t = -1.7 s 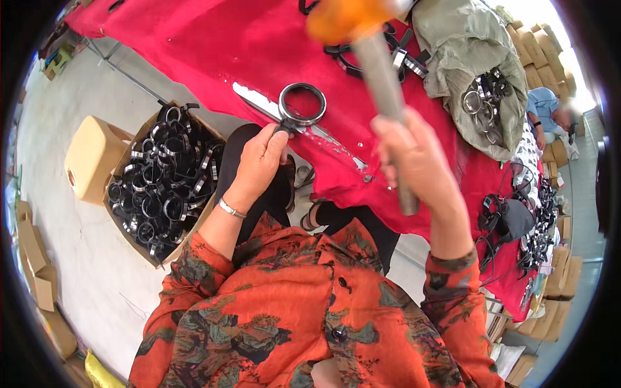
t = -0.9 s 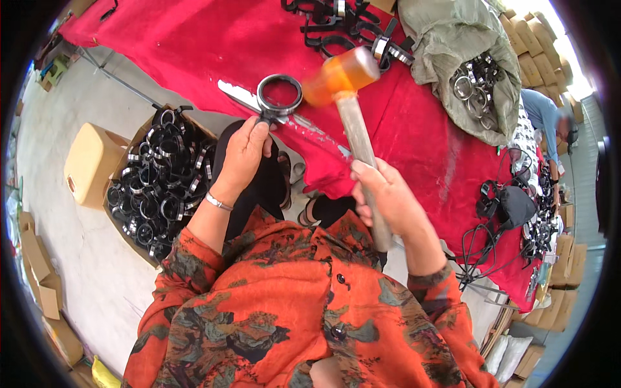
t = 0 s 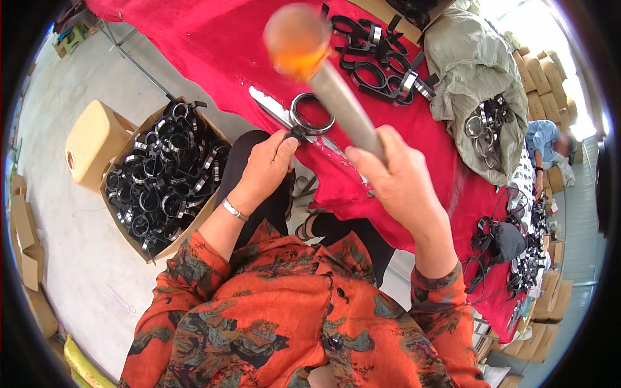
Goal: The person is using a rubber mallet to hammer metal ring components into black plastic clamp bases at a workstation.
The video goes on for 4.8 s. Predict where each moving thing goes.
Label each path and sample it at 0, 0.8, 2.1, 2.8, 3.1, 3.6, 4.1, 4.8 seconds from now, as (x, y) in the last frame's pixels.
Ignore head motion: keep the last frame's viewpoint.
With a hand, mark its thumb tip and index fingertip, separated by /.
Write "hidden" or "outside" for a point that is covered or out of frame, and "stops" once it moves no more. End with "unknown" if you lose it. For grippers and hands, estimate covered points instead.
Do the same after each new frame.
orange-headed rubber mallet: (321, 78) (409, 106) (377, 150) (397, 166) (397, 165) (365, 152) (358, 164) (375, 39)
black clamp with metal ring: (368, 76) (368, 76) (368, 76) (356, 62) (339, 92) (302, 116) stops
left hand: (295, 137)/(289, 150) (295, 141)/(294, 147) (158, 137)/(156, 140) (329, 75)/(338, 63) (322, 105)/(317, 110) (287, 142)/(284, 131) (282, 136)/(286, 145) (279, 140)/(287, 145)
right hand: (352, 151)/(372, 152) (395, 174)/(394, 181) (389, 201)/(399, 204) (409, 218)/(410, 226) (410, 218)/(409, 221) (376, 214)/(375, 215) (366, 224)/(375, 212) (379, 128)/(391, 134)

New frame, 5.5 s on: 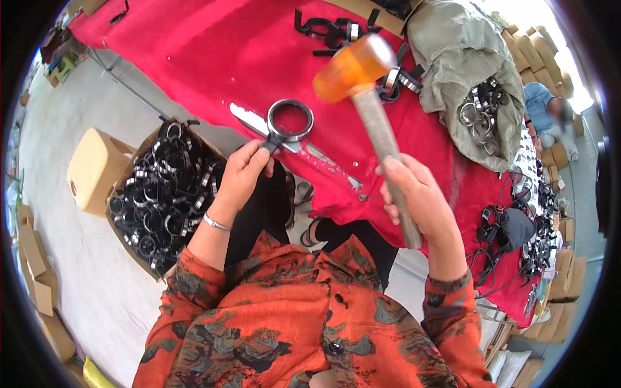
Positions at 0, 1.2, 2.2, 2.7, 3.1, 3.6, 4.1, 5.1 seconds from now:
orange-headed rubber mallet: (368, 105) (302, 61) (379, 138) (383, 140) (379, 168) (377, 172) (372, 145) (321, 56)
black clamp with metal ring: (390, 83) (390, 83) (390, 83) (390, 83) (390, 83) (364, 48) (289, 122) (292, 121)
left hand: (266, 149)/(276, 153) (270, 150)/(277, 158) (157, 180)/(162, 185) (160, 167)/(157, 170) (373, 81)/(369, 69) (340, 77)/(330, 78) (270, 153)/(264, 160) (278, 155)/(268, 159)
right hand: (382, 162)/(378, 180) (329, 147)/(353, 145) (397, 188)/(398, 198) (399, 193)/(400, 202) (397, 221)/(399, 231) (395, 228)/(393, 230) (384, 215)/(384, 207) (350, 140)/(361, 138)

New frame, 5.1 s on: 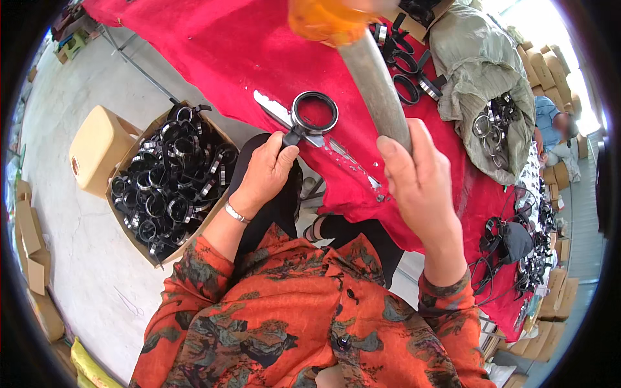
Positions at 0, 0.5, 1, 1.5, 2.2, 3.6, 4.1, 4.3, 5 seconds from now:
orange-headed rubber mallet: (359, 53) (369, 93) (380, 122) (421, 100) (356, 117) (389, 134) (396, 159) (388, 161) (374, 168)
black clamp with metal ring: (405, 89) (405, 89) (405, 89) (405, 89) (405, 89) (405, 89) (405, 89) (402, 91) (305, 42)
left hand: (297, 148)/(285, 151) (295, 146)/(286, 152) (290, 147)/(281, 151) (292, 144)/(283, 150) (295, 146)/(285, 150) (149, 182)/(146, 186) (365, 74)/(368, 65) (386, 99)/(388, 93) (294, 19)/(292, 30)
right hand: (381, 140)/(388, 139) (384, 147)/(389, 165) (401, 171)/(400, 189) (422, 173)/(413, 187) (376, 198)/(393, 198) (409, 184)/(410, 195) (415, 211)/(415, 222) (410, 216)/(411, 222) (407, 224)/(408, 216)

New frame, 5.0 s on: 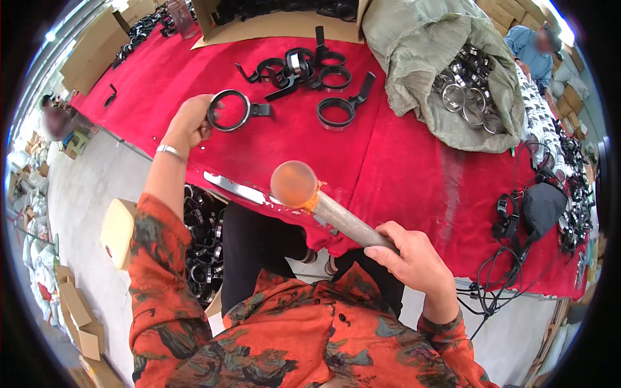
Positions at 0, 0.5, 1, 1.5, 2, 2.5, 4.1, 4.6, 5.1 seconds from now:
orange-headed rubber mallet: (320, 205) (350, 179) (339, 190) (326, 188) (322, 189) (335, 190) (308, 169) (317, 182) (269, 171)
black clamp with metal ring: (232, 111) (280, 110) (273, 130) (255, 105) (255, 162) (268, 177) stops
left hand: (215, 94)/(218, 104) (266, 120)/(257, 108) (250, 131)/(261, 113) (238, 129)/(239, 115) (230, 190)/(228, 176) (257, 206)/(263, 213) stops
right hand: (369, 251)/(378, 239) (388, 232)/(386, 231) (377, 237)/(379, 243) (363, 237)/(368, 238) (351, 245)/(360, 244) (353, 256)/(355, 255) (330, 219)/(337, 227) (344, 240)/(345, 247) (305, 248)/(319, 215)

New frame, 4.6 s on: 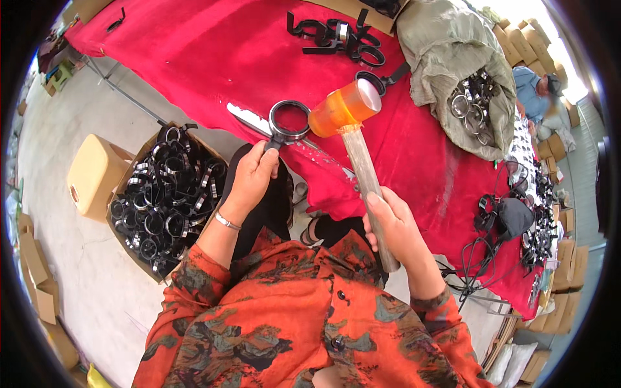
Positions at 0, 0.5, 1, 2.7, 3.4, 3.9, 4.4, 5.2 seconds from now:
orange-headed rubber mallet: (354, 139) (327, 113) (295, 103) (360, 122) (376, 157) (351, 152) (341, 154) (348, 43)
black clamp with metal ring: (373, 83) (373, 83) (373, 83) (373, 83) (370, 92) (277, 120) (284, 115) (286, 118)
left hand: (274, 151)/(274, 164) (280, 150)/(277, 163) (283, 151)/(279, 165) (210, 95)/(212, 93) (386, 58)/(384, 55) (252, 146)/(261, 147) (267, 143)/(265, 154) (269, 146)/(264, 159)
right hand: (372, 197)/(366, 206) (351, 195)/(363, 166) (335, 149)/(348, 144) (384, 172)/(387, 181) (400, 211)/(398, 215) (371, 212)/(370, 216) (360, 209)/(371, 203) (351, 135)/(361, 139)

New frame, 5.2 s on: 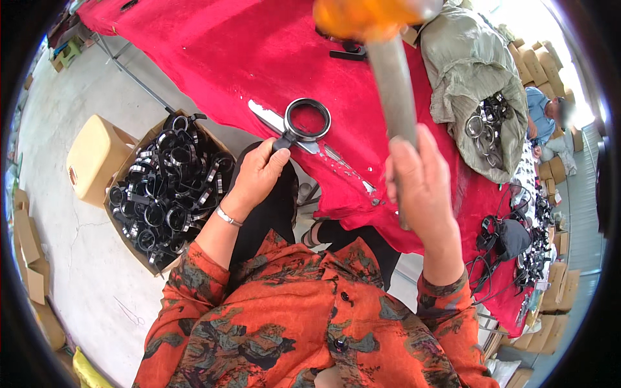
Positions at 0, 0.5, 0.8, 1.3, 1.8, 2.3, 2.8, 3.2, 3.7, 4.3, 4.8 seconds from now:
orange-headed rubber mallet: (385, 56) (367, 111) (400, 116) (349, 137) (308, 90) (378, 98) (383, 143) (384, 145) (365, 155) (363, 155) (357, 159)
black clamp with metal ring: (306, 121) (307, 120) (305, 120) (299, 119) (302, 121) (304, 121) (182, 182) hidden hidden hidden hidden
left hand: (287, 149)/(280, 161) (287, 148)/(283, 159) (284, 147)/(281, 159) (288, 147)/(282, 160) (289, 150)/(278, 158) (288, 152)/(281, 158) (194, 208)/(194, 213) (154, 227)/(149, 227) (158, 140)/(155, 138) (341, 56)/(338, 52) (346, 64)/(338, 64)
right hand: (380, 150)/(386, 154) (386, 160)/(383, 176) (395, 186)/(385, 199) (372, 201)/(392, 190) (362, 163)/(375, 145) (389, 176)/(402, 163) (395, 211)/(404, 202) (393, 212)/(403, 202) (383, 221)/(400, 211) (383, 221)/(397, 210) (378, 224)/(394, 211)

